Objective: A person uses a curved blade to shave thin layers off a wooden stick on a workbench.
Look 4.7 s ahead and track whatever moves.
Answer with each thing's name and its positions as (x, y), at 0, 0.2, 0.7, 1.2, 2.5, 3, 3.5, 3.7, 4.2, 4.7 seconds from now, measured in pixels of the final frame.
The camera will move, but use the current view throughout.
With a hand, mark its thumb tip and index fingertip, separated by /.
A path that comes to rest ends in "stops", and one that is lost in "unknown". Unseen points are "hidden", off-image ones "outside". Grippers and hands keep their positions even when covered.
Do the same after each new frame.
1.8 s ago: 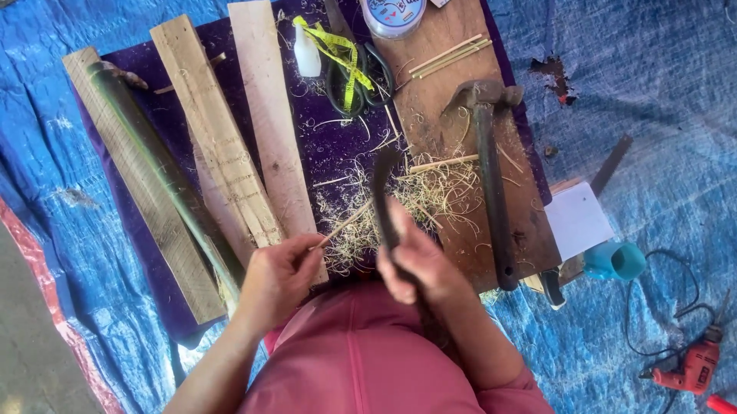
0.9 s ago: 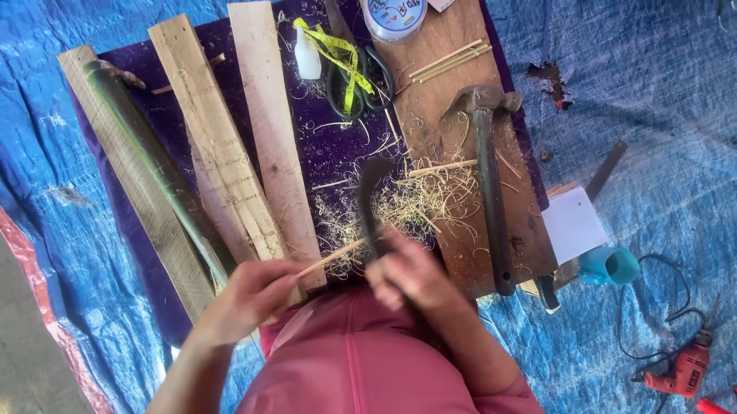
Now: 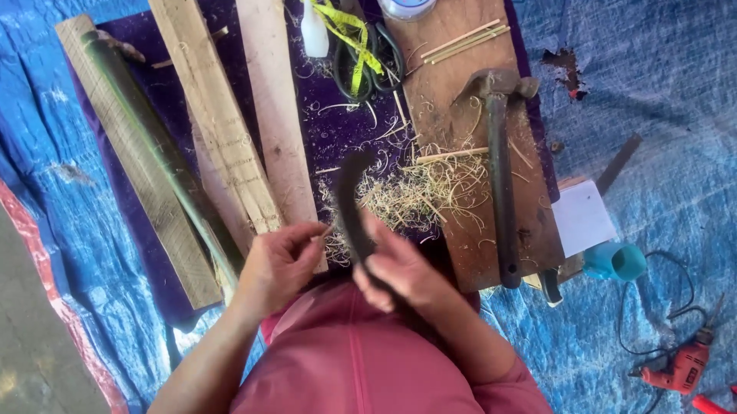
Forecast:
curved billhook blade with long handle: (366, 259) (357, 259) (399, 237) (346, 266) (355, 267) (365, 265) (397, 243) (404, 242) (433, 240) (375, 259)
thin whittled bamboo stick: (326, 232) (348, 222) (331, 241) (347, 229) (354, 223) (356, 220) (347, 237) (332, 229) hidden hidden
left hand: (320, 238)/(333, 234) (322, 249)/(340, 249) (294, 263)/(316, 261) (330, 240)/(330, 260) (326, 254)/(339, 255) (322, 247)/(341, 237) (312, 262)/(332, 248) (302, 260)/(316, 240) (292, 258)/(304, 240) (349, 234)/(361, 250)
right hand: (369, 259)/(359, 206) (356, 260)/(338, 224) (399, 230)/(387, 195) (346, 272)/(330, 220) (353, 269)/(341, 211) (366, 266)/(352, 207) (400, 231)/(387, 202) (403, 236)/(391, 187) (427, 222)/(418, 182) (372, 261)/(358, 200)

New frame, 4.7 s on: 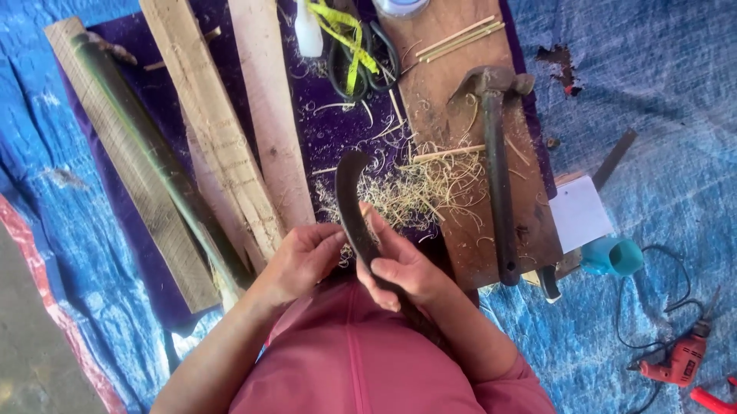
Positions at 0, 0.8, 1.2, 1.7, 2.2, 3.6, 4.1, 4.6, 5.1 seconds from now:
curved billhook blade with long handle: (372, 260) (393, 258) (401, 250) (421, 236) (357, 265) (365, 264) (379, 254) (393, 252) (393, 243)
thin whittled bamboo stick: hidden (315, 201) (358, 221) (344, 229) (349, 223) (329, 240) (330, 236) (326, 230) (336, 242)
left hand: (345, 235)/(358, 251) (324, 202)/(326, 195) (338, 237)/(353, 230) (305, 252)/(326, 256) (316, 253)/(333, 255) (309, 253)/(326, 247) (310, 256)/(330, 255) (304, 258)/(319, 248) (311, 262)/(335, 261)
right hand: (369, 262)/(354, 200) (391, 255)/(369, 195) (399, 243)/(383, 194) (414, 222)/(401, 182) (360, 264)/(338, 222) (364, 261)/(348, 211) (377, 251)/(361, 204) (390, 246)/(377, 187) (391, 235)/(371, 196)

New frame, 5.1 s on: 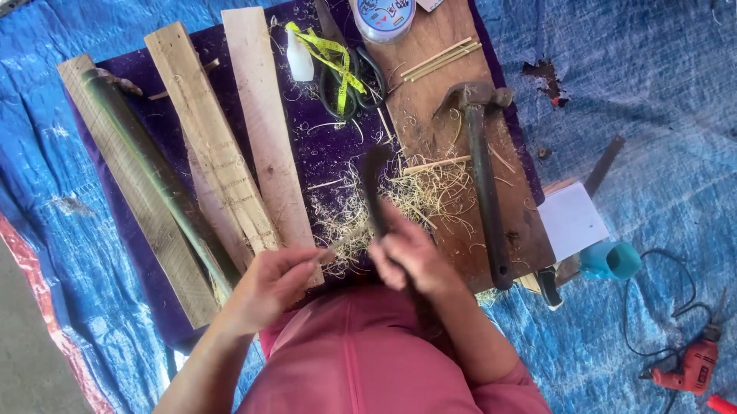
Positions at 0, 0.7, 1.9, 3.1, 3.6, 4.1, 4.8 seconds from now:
curved billhook blade with long handle: (387, 248) (426, 247) (342, 289) (280, 324) (296, 332) (285, 306) (289, 302)
thin whittled bamboo stick: (332, 250) (299, 235) (328, 225) (220, 269) (232, 274) (216, 243) (222, 236)
pile of curly wood shavings: (394, 205) (394, 205) (394, 205) (345, 194) (385, 179) (576, 299) hidden
left hand: (308, 269)/(331, 268) (275, 266)/(297, 251) (313, 257)/(329, 262) (224, 312)/(244, 312) (235, 318)/(259, 316) (221, 291)/(247, 284) (223, 282)/(243, 280)
right hand: (385, 240)/(364, 204) (422, 229)/(416, 181) (429, 205)/(444, 159) (314, 237)/(304, 184) (372, 169)/(365, 160) (587, 274)/(577, 284) (449, 172)/(427, 158)

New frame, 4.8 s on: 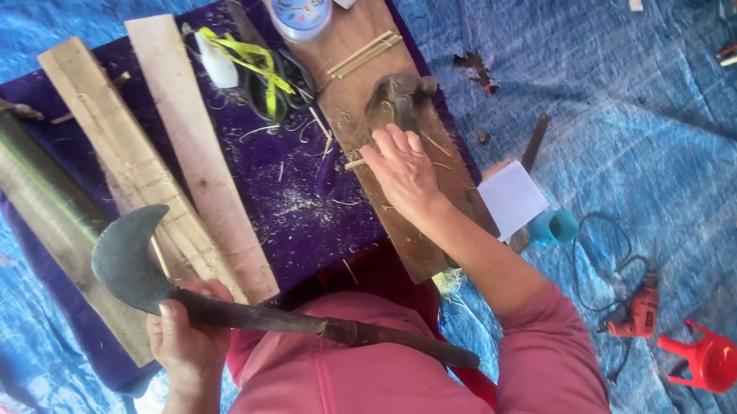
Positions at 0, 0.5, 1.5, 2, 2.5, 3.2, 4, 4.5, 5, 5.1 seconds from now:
curved billhook blade with long handle: (245, 316) (245, 317) (250, 313) (246, 315) (243, 320) (251, 320) (241, 322) (230, 330) (225, 336) (221, 338)
thin whittled bamboo stick: (160, 258) (160, 259) (166, 257) (165, 257) (159, 266) (164, 268) (157, 276) (144, 291) (136, 298) (133, 302)
claw hammer: (408, 127) (408, 127) (420, 153) (442, 125) stops
short bamboo stick: (371, 160) (369, 132) (364, 69) stops
thin bamboo splinter: (435, 144) (435, 144) (435, 144) (435, 144) (422, 137) (366, 134) (321, 85) stops
pale flat bamboo sliver: (319, 122) (319, 122) (319, 122) (319, 122) (319, 122) (319, 122) (295, 120) (295, 120) hidden hidden
left hand: (166, 306)/(191, 301) (167, 305)/(194, 299) (173, 302)/(191, 294) (172, 302)/(188, 294) (167, 313)/(187, 302) (173, 311)/(193, 302) (166, 319)/(189, 308) (151, 329)/(176, 321) (151, 340)/(178, 330) (144, 344)/(175, 333)
right hand: (392, 165)/(369, 154) (374, 167)/(357, 168) (405, 208)/(424, 159) (461, 156)/(452, 126) (436, 154)/(434, 153) (389, 125)/(383, 125) (303, 156)/(267, 149) (341, 129)/(326, 105) (272, 164)/(250, 148) (274, 185)/(259, 157)

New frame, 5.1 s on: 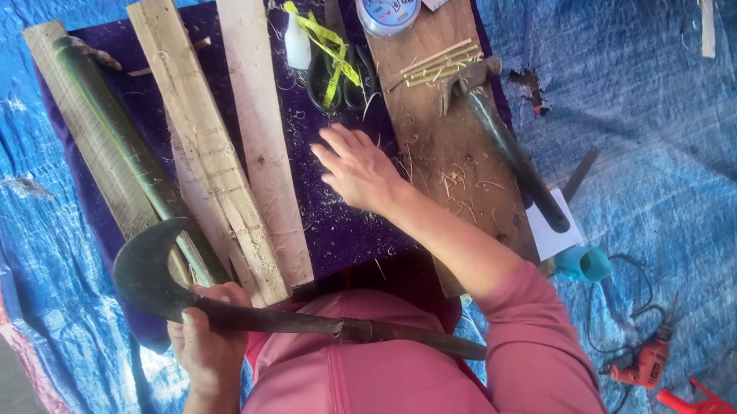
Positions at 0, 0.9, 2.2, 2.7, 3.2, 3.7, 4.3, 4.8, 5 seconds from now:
curved billhook blade with long handle: (259, 320) (254, 314) (260, 316) (312, 296) (412, 227) (349, 274) (420, 228) (434, 225) (359, 260)
thin whittled bamboo stick: (184, 270) (178, 256) (185, 257) (258, 225) (295, 213) (340, 210) (304, 218) (291, 223) (331, 213)
left hand: (190, 314)/(216, 307) (187, 305)/(199, 294) (194, 302)/(204, 294) (258, 260)/(264, 268) (276, 243)/(301, 240) (306, 230)/(321, 253) (266, 245)/(300, 249) (255, 253)/(286, 262) (295, 238)/(322, 235)
right hand: (325, 175)/(316, 145) (329, 224)/(337, 183) (435, 246)/(417, 240) (486, 298)/(470, 265) (411, 203)/(367, 195) (337, 269)/(313, 211) (416, 209)/(398, 157) (433, 200)/(421, 150) (361, 261)/(340, 194)

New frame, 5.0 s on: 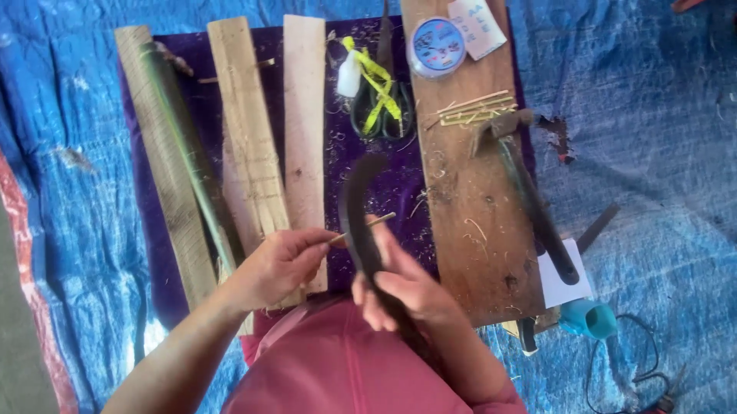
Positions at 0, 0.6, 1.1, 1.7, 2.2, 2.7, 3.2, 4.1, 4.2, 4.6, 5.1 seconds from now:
curved billhook blade with long handle: (375, 278) (358, 277) (399, 254) (361, 268) (365, 266) (357, 273) (375, 270) (388, 257) (430, 259) (394, 262) (398, 260)
thin whittled bamboo stick: (357, 230) (358, 228) (342, 237) (348, 224) (348, 227) (359, 229) (355, 235) (350, 241) (349, 237) (351, 246) (354, 244)
left hand: (321, 248)/(344, 249) (329, 245)/(342, 246) (302, 253)/(322, 263) (317, 247)/(330, 251) (319, 249)/(330, 246) (324, 256)/(337, 251) (327, 251)/(340, 248) (321, 259)/(337, 258) (312, 260)/(329, 256) (327, 261)/(344, 263) (329, 262)/(341, 259)
right hand: (378, 279)/(367, 214) (356, 271)/(346, 216) (397, 239)/(388, 199) (366, 264)/(360, 210) (365, 265)/(359, 213) (360, 275)/(354, 219) (373, 266)/(363, 213) (390, 257)/(389, 212) (427, 244)/(425, 201) (396, 259)/(392, 214) (402, 260)/(398, 216)

